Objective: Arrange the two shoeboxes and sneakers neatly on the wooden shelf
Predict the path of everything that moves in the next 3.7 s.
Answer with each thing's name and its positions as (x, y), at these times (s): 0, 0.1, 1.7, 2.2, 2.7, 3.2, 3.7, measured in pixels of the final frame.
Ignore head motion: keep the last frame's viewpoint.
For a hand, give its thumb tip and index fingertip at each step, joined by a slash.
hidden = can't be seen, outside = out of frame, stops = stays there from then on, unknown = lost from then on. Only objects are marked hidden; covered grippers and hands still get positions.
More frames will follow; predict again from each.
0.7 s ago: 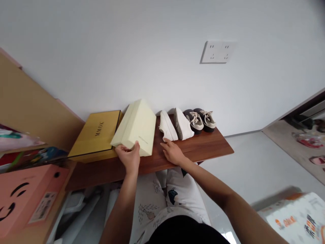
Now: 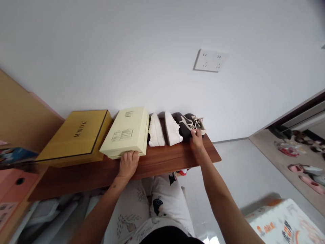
left hand: (139, 156)/(137, 156) (139, 156)/(137, 156) (53, 152)/(45, 152) (86, 168)/(86, 167) (87, 168)/(90, 163) (60, 173)/(51, 171) (34, 154)/(52, 153)

